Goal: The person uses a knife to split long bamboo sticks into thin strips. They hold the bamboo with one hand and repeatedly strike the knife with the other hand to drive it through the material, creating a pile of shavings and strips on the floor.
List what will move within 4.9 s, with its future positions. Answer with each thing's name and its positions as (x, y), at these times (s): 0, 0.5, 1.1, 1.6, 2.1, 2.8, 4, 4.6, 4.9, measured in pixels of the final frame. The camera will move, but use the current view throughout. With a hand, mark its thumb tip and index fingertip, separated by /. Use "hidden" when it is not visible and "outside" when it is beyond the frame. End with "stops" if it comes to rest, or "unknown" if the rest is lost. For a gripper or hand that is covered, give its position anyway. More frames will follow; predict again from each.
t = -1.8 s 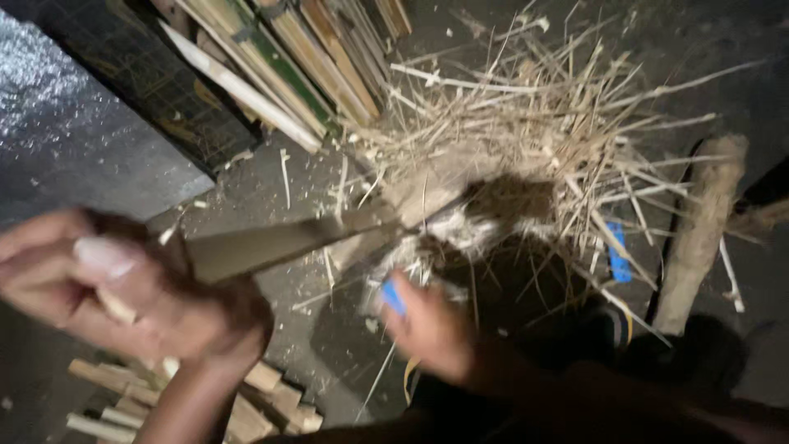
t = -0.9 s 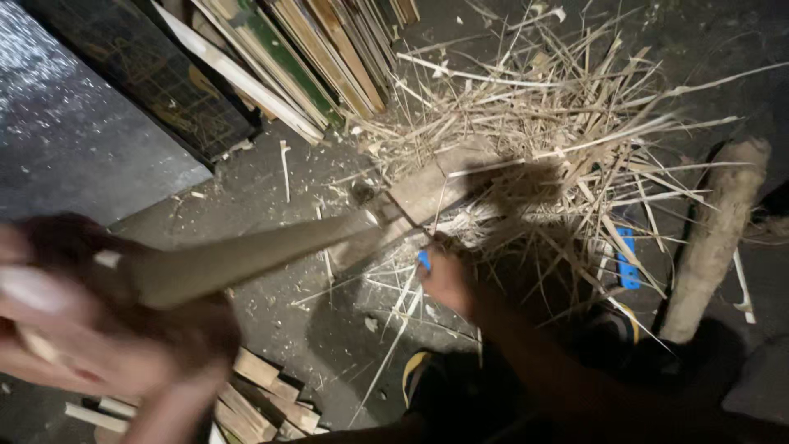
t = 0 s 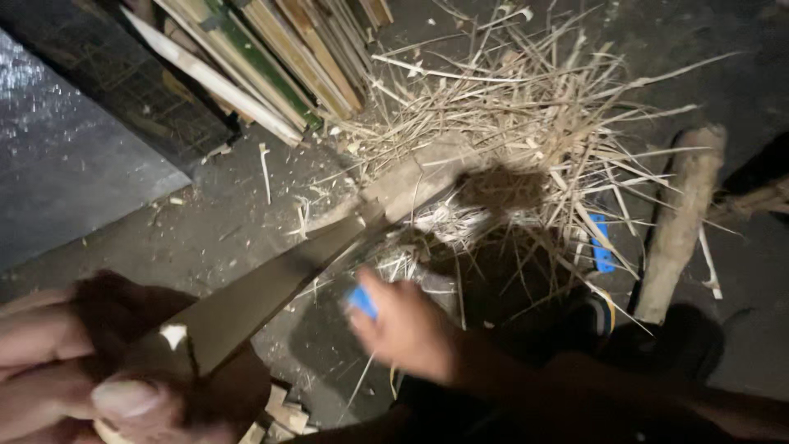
long split bamboo slat: (271, 290) (264, 249) (251, 249) (241, 252) (307, 272) (261, 248) (242, 261) (225, 240) (231, 243)
long knife with blue handle: (330, 279) (238, 244) (397, 219) (465, 209) (304, 276) (373, 249) (407, 242) (357, 255) (400, 222)
left hand: (155, 355)/(145, 353) (101, 261)/(127, 268) (83, 226)/(139, 235) outside/(114, 280) (144, 350)/(197, 341) outside/(84, 340) (40, 301)/(31, 321) (80, 244)/(26, 249) (108, 229)/(32, 220)
right hand: (367, 300)/(367, 283) (372, 282)/(373, 268) (423, 253)/(428, 250) (467, 243)/(474, 242) (397, 333)/(395, 342) (396, 287)/(403, 297) (417, 278)/(418, 286) (391, 282)/(391, 281) (423, 258)/(429, 275)

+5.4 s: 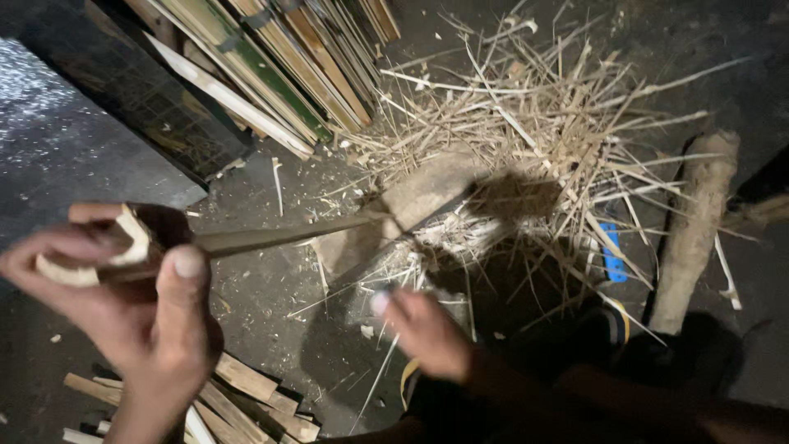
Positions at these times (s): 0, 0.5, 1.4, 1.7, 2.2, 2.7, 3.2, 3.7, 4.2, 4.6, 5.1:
long split bamboo slat: (253, 239) (211, 221) (256, 230) (226, 225) (197, 209) (323, 310) (231, 203) (235, 232) (219, 232) (227, 224) (242, 222)
long knife with blue handle: (351, 274) (384, 236) (338, 234) (377, 242) (411, 222) (425, 244) (431, 239) (379, 252) (396, 236) (401, 235) (397, 222)
left hand: (181, 245)/(95, 246) (105, 219)/(90, 229) (188, 220)/(97, 234) (136, 194)/(34, 195) (19, 215)/(42, 198) (340, 258)/(352, 260) (254, 187)/(267, 185) (18, 235)/(86, 250) (19, 225)/(79, 243) (28, 209)/(90, 227) (37, 218)/(103, 232)
right hand: (382, 312)/(378, 316) (395, 264)/(403, 280) (376, 297)/(378, 309) (399, 280)/(396, 293) (425, 253)/(431, 270) (451, 280)/(458, 304) (453, 281)/(452, 303) (378, 282)/(376, 281) (402, 262)/(401, 272) (404, 255)/(410, 265) (404, 264)/(403, 269)

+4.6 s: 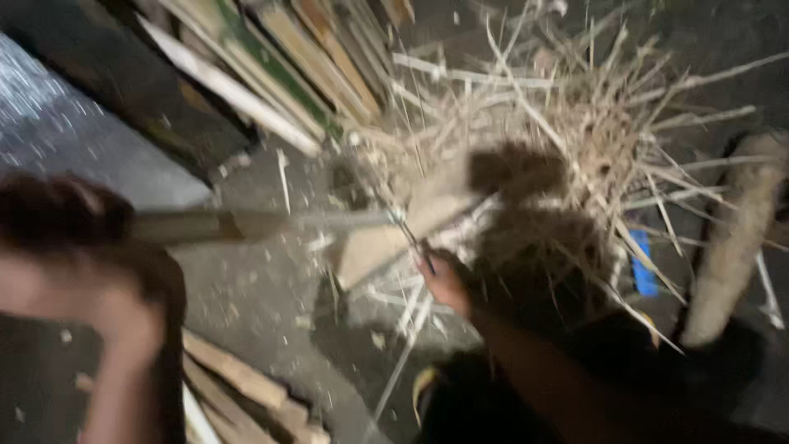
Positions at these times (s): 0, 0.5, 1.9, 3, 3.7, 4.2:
long split bamboo slat: (226, 226) (242, 223) (253, 211) (230, 225) (236, 174) (217, 168)
long knife with blue handle: (407, 232) (402, 218) (434, 228) (415, 243) (354, 244) (387, 255)
left hand: (3, 212)/(76, 230) (12, 223)/(88, 236) (20, 211)/(110, 225) (9, 202)/(73, 232) (166, 167)/(117, 156) (154, 155)/(97, 131)
right hand: (410, 252)/(416, 263) (410, 262)/(409, 266) (448, 273)/(453, 286) (422, 271)/(424, 280) (403, 292)/(401, 299) (419, 280)/(417, 284)

